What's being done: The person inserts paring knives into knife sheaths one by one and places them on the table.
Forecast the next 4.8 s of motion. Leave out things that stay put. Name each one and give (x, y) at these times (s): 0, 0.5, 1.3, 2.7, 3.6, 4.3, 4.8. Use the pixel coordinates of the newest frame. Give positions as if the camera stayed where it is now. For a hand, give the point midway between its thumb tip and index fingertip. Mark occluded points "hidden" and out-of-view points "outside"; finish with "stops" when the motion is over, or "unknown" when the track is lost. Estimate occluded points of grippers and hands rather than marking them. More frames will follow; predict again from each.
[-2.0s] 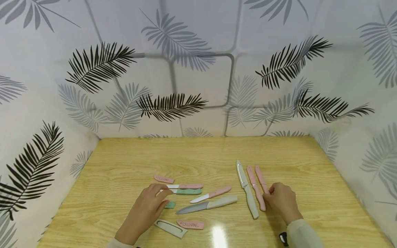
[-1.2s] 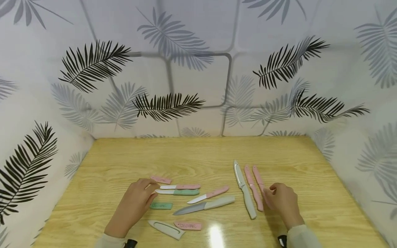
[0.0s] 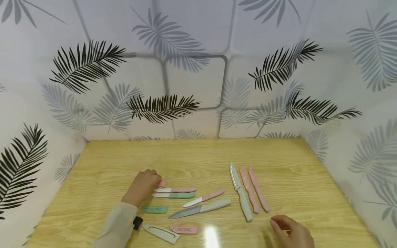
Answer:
pink knife sheath: (161, 184) (161, 183) (158, 183) (153, 197) (151, 195) (156, 195) (162, 197)
pink-handled paring knife: (176, 189) (176, 189) (176, 189) (174, 190) (173, 185) (190, 200) (193, 203)
left hand: (163, 179) (162, 178) (157, 179) (155, 191) (155, 190) (160, 189) (164, 192)
right hand: (266, 212) (261, 214) (242, 199) (184, 183) (185, 183) (201, 196) (204, 199)

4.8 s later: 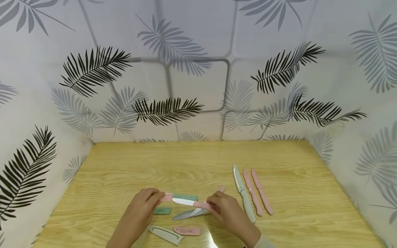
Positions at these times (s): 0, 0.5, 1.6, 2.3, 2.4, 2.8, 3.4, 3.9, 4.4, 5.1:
pink knife sheath: (165, 198) (167, 200) (181, 203) (183, 193) (193, 188) (249, 172) (261, 175) stops
pink-handled paring knife: (196, 204) (196, 204) (194, 205) (198, 198) (206, 194) (258, 184) (268, 186) stops
left hand: (167, 193) (170, 193) (181, 196) (179, 192) (174, 192) (164, 198) (164, 201) (163, 201) (165, 202) (165, 204)
right hand: (207, 200) (207, 200) (202, 201) (211, 198) (218, 196) (259, 189) (269, 192) (268, 191) (261, 188) (255, 197)

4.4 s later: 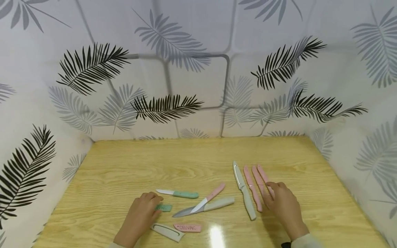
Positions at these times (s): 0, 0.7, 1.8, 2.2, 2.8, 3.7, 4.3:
green knife sheath: (163, 207) (165, 207) (157, 204) (148, 200) (149, 201) (152, 200) (158, 196)
green-handled paring knife: (177, 194) (177, 194) (177, 194) (177, 194) (177, 193) (175, 191) (187, 189)
left hand: (166, 200) (165, 202) (159, 200) (153, 194) (154, 196) (156, 195) (162, 190)
right hand: (261, 185) (255, 194) (214, 185) (195, 188) (184, 187) (185, 187) (194, 188)

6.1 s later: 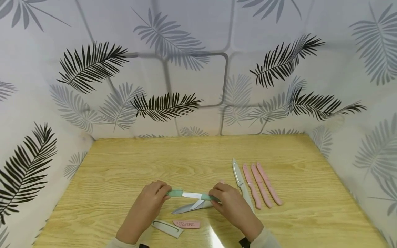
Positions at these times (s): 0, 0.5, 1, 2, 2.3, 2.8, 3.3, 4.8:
green knife sheath: (174, 193) (188, 198) (188, 197) (265, 168) stops
green-handled paring knife: (204, 197) (201, 199) (200, 198) (274, 180) (275, 182) stops
pink knife sheath with lettering: (187, 224) (187, 224) (187, 224) (187, 224) (187, 224) (187, 224) (187, 224) (194, 212)
left hand: (174, 188) (186, 192) (187, 191) (187, 202) (187, 204) (186, 204) (189, 209) (194, 204)
right hand: (210, 194) (206, 196) (205, 195) (273, 181) (275, 185) (274, 184) (269, 179) (234, 204)

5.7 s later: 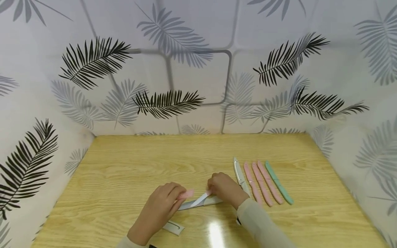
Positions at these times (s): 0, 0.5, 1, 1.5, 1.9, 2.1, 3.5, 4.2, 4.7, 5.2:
pink knife sheath with lettering: (185, 195) (186, 194) (186, 194) (188, 194) (188, 195) (187, 195) (198, 201) (200, 193) (270, 165) (277, 168)
pink-handled paring knife: (208, 193) (208, 190) (207, 187) (214, 192) (217, 193) (219, 194) (208, 201) (215, 197) (280, 178) (284, 178)
left hand: (188, 190) (189, 188) (188, 189) (189, 190) (189, 191) (189, 191) (199, 195) (190, 190) (175, 205) (176, 210)
right hand: (208, 186) (209, 185) (210, 183) (219, 189) (220, 190) (223, 190) (213, 196) (225, 194) (278, 181) (284, 180)

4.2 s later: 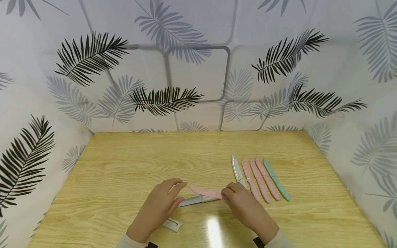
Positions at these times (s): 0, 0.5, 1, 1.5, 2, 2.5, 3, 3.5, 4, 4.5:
pink knife sheath with lettering: (198, 190) (268, 163) (274, 165) stops
pink-handled paring knife: (213, 194) (278, 175) (281, 176) stops
off-white slotted knife sheath: (171, 224) (171, 224) (171, 224) (171, 224) (171, 223) (174, 222) (177, 223) (176, 217) (173, 199) (173, 196)
left hand: (188, 187) (173, 202) (174, 207) (172, 205) (174, 212) (178, 215) (179, 216) (179, 209) (178, 193) (176, 191)
right hand: (223, 191) (276, 178) (281, 177) (280, 176) (259, 180) (245, 193) (243, 196) (240, 195) (230, 189) (210, 193)

